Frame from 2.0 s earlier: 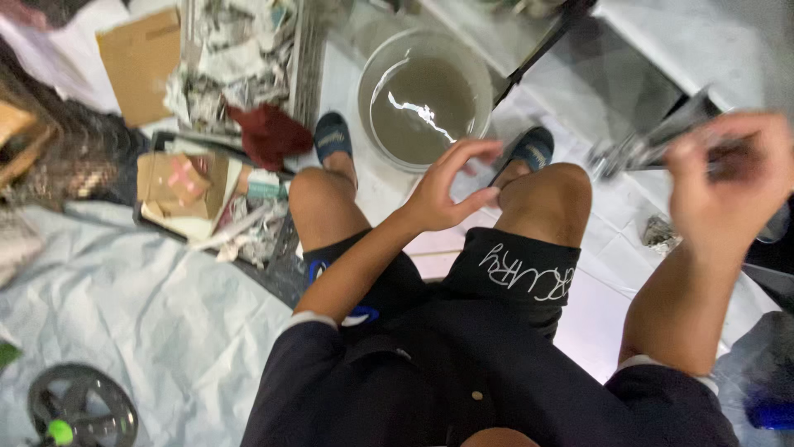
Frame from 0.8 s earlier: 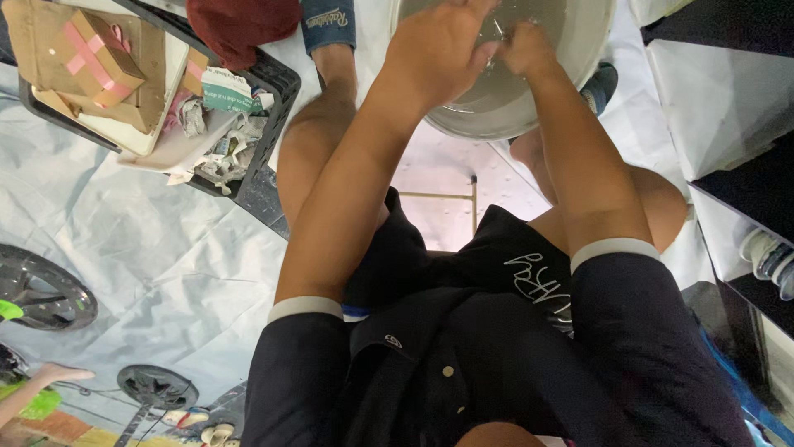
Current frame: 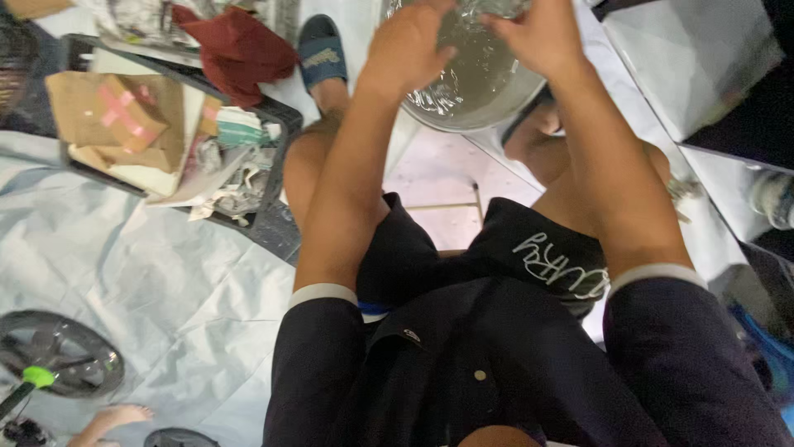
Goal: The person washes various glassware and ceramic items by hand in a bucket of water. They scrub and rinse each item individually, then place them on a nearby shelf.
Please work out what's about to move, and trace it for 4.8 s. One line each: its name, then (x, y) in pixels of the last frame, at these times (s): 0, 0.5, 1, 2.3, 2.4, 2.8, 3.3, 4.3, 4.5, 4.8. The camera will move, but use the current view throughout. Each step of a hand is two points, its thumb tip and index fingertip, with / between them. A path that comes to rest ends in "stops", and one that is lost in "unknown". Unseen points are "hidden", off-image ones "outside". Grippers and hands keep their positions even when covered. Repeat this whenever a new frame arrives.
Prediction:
tall clear glass: (478, 12) (479, 34) (484, 25) (470, 36) (466, 36) (464, 29) (472, 12) (449, 29) (454, 33) (459, 24)
left hand: (453, 48)/(455, 1) (468, 68)/outside (464, 52)/outside (467, 54)/(459, 26) (467, 58)/(456, 27) (459, 54)/(451, 27) (475, 32)/(454, 7) (424, 39)/(406, 22) (424, 37)/(409, 22) (446, 29)/(436, 13)
right hand: (488, 23)/outside (463, 52)/(486, 5) (478, 55)/(504, 0) (467, 67)/(475, 52) (470, 63)/(477, 52) (463, 63)/(466, 49) unknown

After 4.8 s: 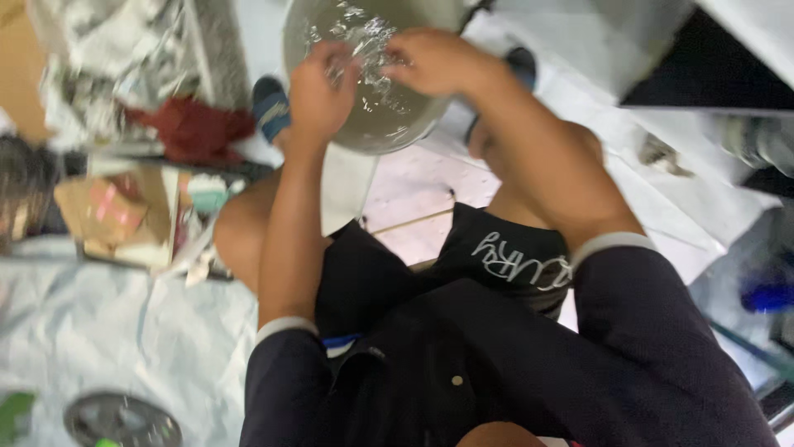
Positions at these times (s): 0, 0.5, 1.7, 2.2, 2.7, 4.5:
tall clear glass: (366, 53) (454, 65) hidden hidden hidden hidden
left hand: (355, 62)/(343, 51) (402, 57)/(415, 51) (556, 236)/(574, 217) (569, 251)/(587, 233) (598, 252)/(629, 226) (439, 133)/(438, 101)
right hand: (387, 76)/(390, 53) (469, 84)/(483, 34) unknown

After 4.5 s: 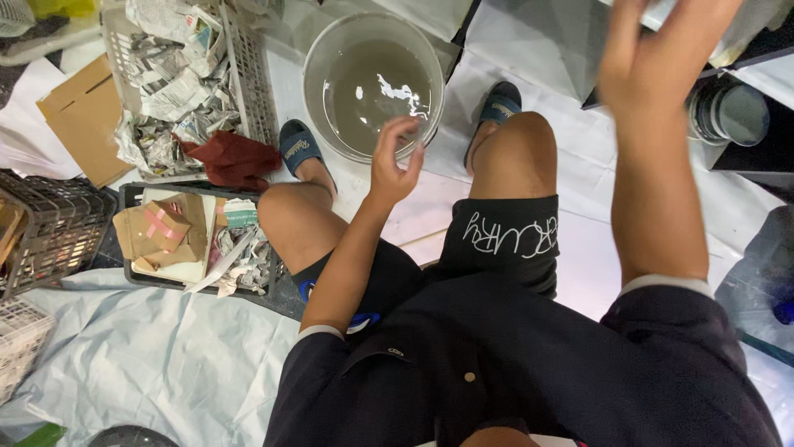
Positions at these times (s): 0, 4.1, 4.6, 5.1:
left hand: (422, 144)/(414, 118) (349, 145)/(337, 129) (353, 130)/(339, 132) (370, 128)/(350, 122)

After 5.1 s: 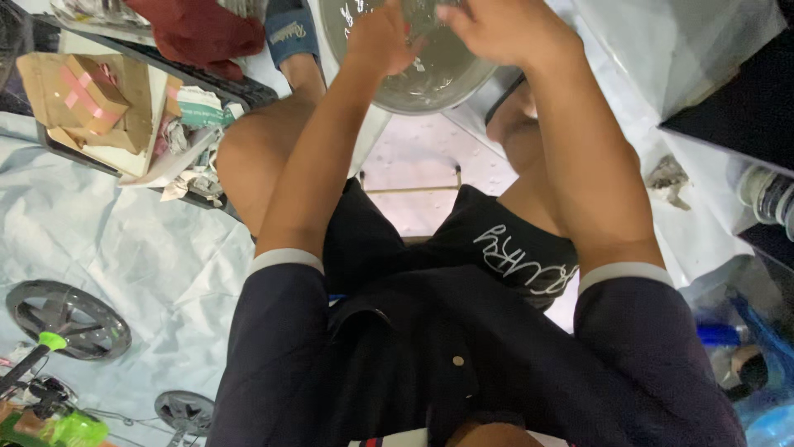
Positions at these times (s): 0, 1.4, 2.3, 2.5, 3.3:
clear stemmed glass: (422, 17) outside outside stops
left hand: (420, 45)/(395, 21) (435, 26)/outside (421, 28)/outside (420, 25)/outside (415, 20)/outside
right hand: (446, 16)/(455, 8) (438, 31)/outside (441, 34)/(425, 32) (424, 36)/(417, 29) (428, 33)/(411, 31)

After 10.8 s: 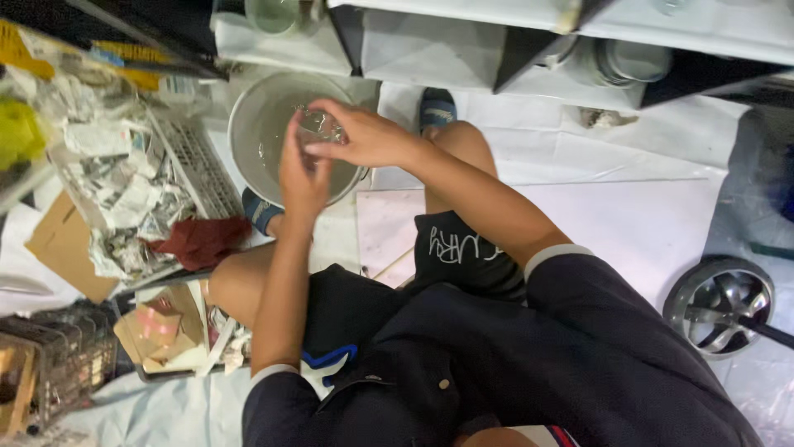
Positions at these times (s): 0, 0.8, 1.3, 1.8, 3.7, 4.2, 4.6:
clear stemmed glass: (319, 128) (584, 83) hidden hidden hidden hidden hidden
blue and white patterned ceramic cup: hidden hidden hidden hidden hidden (331, 144) (313, 144)
left hand: (327, 152)/(297, 111) (482, 195)/(485, 161) (483, 213)/(486, 184) (458, 195)/(459, 168) (344, 152)/(337, 133) (252, 163)/(235, 154) (252, 159)/(243, 166)
right hand: (316, 158)/(315, 112) (573, 91)/(605, 72) unknown

